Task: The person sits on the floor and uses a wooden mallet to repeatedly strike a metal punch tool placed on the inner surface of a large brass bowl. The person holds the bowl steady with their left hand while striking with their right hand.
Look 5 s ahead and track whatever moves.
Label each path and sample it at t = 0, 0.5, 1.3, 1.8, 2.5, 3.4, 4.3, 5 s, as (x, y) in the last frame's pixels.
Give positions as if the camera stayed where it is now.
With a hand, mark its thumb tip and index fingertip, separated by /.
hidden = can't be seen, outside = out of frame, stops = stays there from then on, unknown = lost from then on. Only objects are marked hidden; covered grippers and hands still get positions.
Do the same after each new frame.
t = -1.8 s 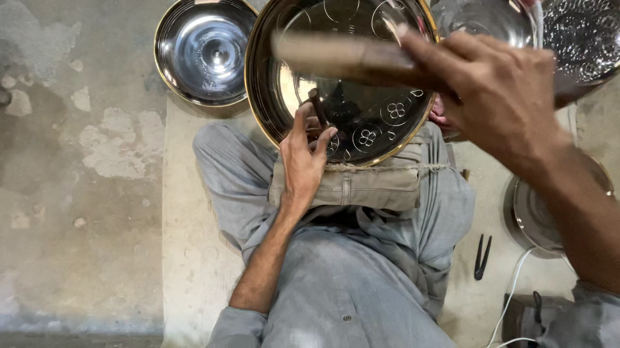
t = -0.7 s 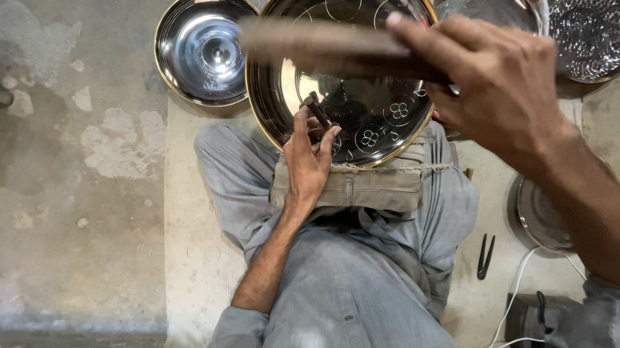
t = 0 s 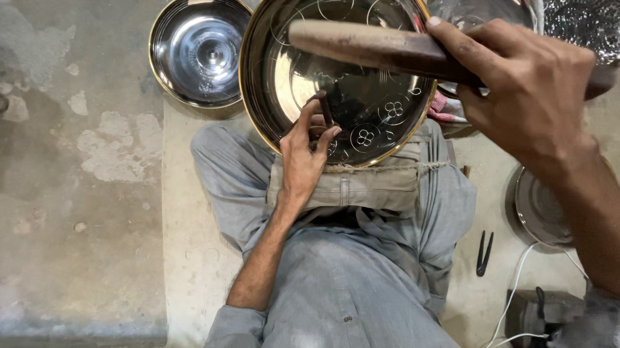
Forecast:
wooden mallet: (441, 56) (462, 88) (468, 142) (465, 130) (451, 82) (373, 56) (408, 61) (424, 59)
small metal punch: (326, 110) (336, 107) (368, 128) (362, 117) (324, 112) (300, 121) (304, 117) (306, 116)
left hand: (337, 127)/(317, 95) (346, 123)/(338, 90) (359, 137)/(393, 114) (344, 127)/(375, 99) (328, 123)/(332, 81) (325, 124)/(305, 115) (325, 122)/(286, 100) (326, 123)/(305, 113)
right hand: (459, 70)/(439, 28) (470, 94)/(445, 68) (440, 154)/(466, 122) (447, 147)/(464, 111) (463, 99)/(438, 68) (402, 69)/(371, 34) (413, 65)/(369, 36) (404, 64)/(368, 38)

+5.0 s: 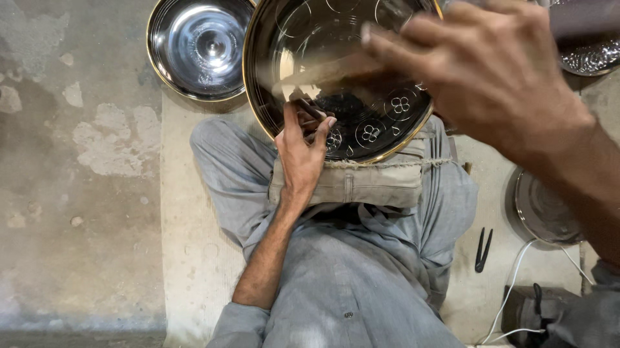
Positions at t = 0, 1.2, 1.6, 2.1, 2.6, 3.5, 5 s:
wooden mallet: (436, 53) (446, 69) (445, 127) (458, 159) (472, 156) (465, 138) (433, 205)
small metal punch: (310, 110) (339, 91) (368, 115) (374, 121) (368, 114) (361, 109) (373, 158)
left hand: (330, 118)/(309, 108) (349, 105)/(342, 67) (357, 132)/(388, 103) (354, 132)/(383, 111) (350, 129)/(378, 97) (350, 127)/(373, 91) (352, 156)/(383, 148)
right hand: (414, 59)/(378, 31) (467, 114)/(481, 52) (432, 182)/(463, 144) (423, 199)/(451, 169) (424, 198)/(448, 173) (439, 182)/(466, 146) (405, 225)/(431, 209)

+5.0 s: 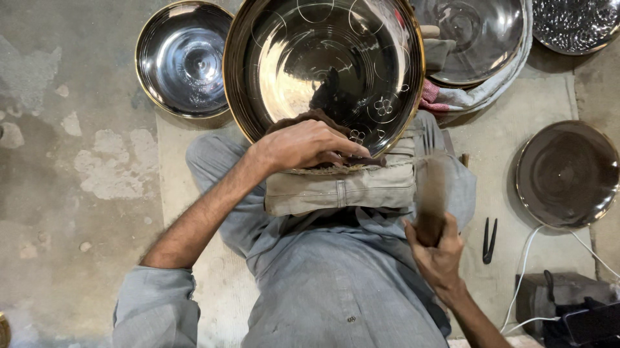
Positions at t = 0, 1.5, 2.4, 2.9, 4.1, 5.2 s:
wooden mallet: (431, 201) (412, 73) (417, 110) (430, 163) (423, 170) (459, 122)
small metal punch: (364, 160) (316, 117) (336, 123) (360, 139) (359, 142) (351, 123)
left hand: (343, 161)/(373, 150) (329, 142)/(312, 111) (337, 150)/(333, 113) (341, 160)/(362, 130) (343, 155)/(373, 133) (337, 146)/(348, 114)
right hand: (404, 224)/(429, 205) (436, 118)/(440, 65) (446, 143)/(430, 94) (435, 197)/(451, 155) (437, 203)/(449, 167) (452, 163)/(464, 111)

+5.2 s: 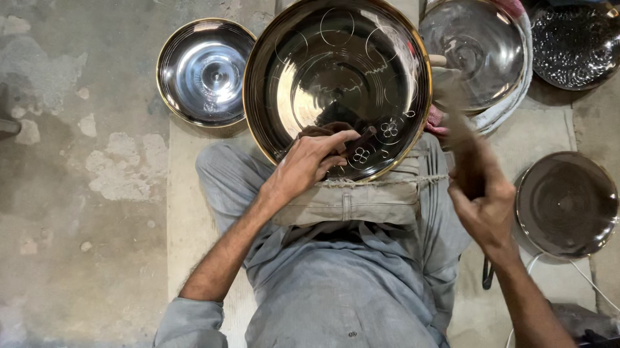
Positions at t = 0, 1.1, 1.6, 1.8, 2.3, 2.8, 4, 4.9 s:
wooden mallet: (462, 145) (435, 82) (433, 90) (401, 82) (419, 122) (428, 169) (435, 167) (397, 81)
small metal punch: (358, 140) (308, 145) (319, 137) (324, 133) (349, 138) (366, 152) (323, 134) (308, 142)
left hand: (344, 161)/(356, 131) (331, 154)/(312, 143) (332, 154)/(314, 126) (335, 154)/(318, 125) (345, 160)/(347, 127) (350, 170)/(372, 143) (333, 158)/(316, 121) (324, 159)/(305, 138)
right hand: (454, 184)/(468, 135) (410, 89)/(376, 68) (415, 96)/(377, 70) (419, 105)/(389, 61) (441, 149)/(437, 100) (445, 204)/(457, 159) (444, 211)/(456, 161) (408, 89)/(367, 67)

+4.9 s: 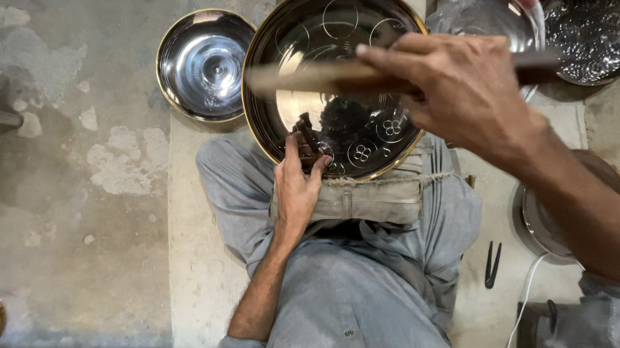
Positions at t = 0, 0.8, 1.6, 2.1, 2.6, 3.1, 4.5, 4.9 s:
wooden mallet: (402, 75) (406, 85) (431, 79) (447, 105) (433, 149) (448, 193) (453, 202) (433, 178)
small metal punch: (309, 138) (310, 143) (318, 137) (338, 133) (360, 138) (370, 165) (376, 164) (372, 155)
left hand: (325, 156)/(306, 134) (333, 153)/(309, 135) (334, 154)/(312, 130) (343, 155)/(335, 122) (353, 166)/(366, 131) (350, 175)/(379, 158) (355, 171)/(386, 155) (353, 165)/(377, 141)
right hand: (414, 85)/(371, 61) (413, 95)/(365, 69) (416, 81)/(376, 68) (441, 123)/(413, 83) (450, 184)/(450, 137) (437, 218)/(451, 190) (436, 223)/(459, 191) (442, 207)/(457, 172)

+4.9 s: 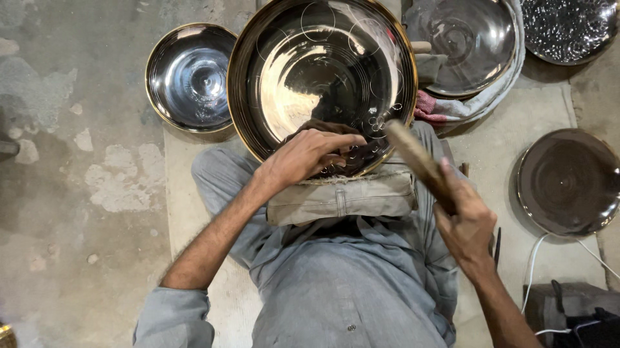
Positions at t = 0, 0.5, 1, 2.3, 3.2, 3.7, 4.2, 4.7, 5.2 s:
wooden mallet: (426, 169) (426, 143) (425, 114) (455, 184) (439, 148) (465, 180) (436, 149) (416, 108) (411, 137)
small metal punch: (363, 151) (346, 134) (337, 127) (363, 156) (354, 140) (363, 153) (341, 130) (340, 127) (349, 138)
left hand: (346, 163)/(366, 137) (341, 153)/(348, 122) (339, 153)/(335, 117) (345, 169)/(368, 146) (342, 161)/(356, 129) (343, 168)/(366, 142) (339, 152)/(339, 118) (339, 152)/(338, 116) (342, 159)/(356, 127)
right hand: (437, 197)/(448, 161) (446, 172)/(434, 127) (441, 143)/(431, 96) (439, 200)/(454, 164) (440, 182)/(449, 139) (437, 207)/(455, 167) (433, 196)/(457, 150) (443, 145)/(439, 96) (441, 163)/(443, 118)

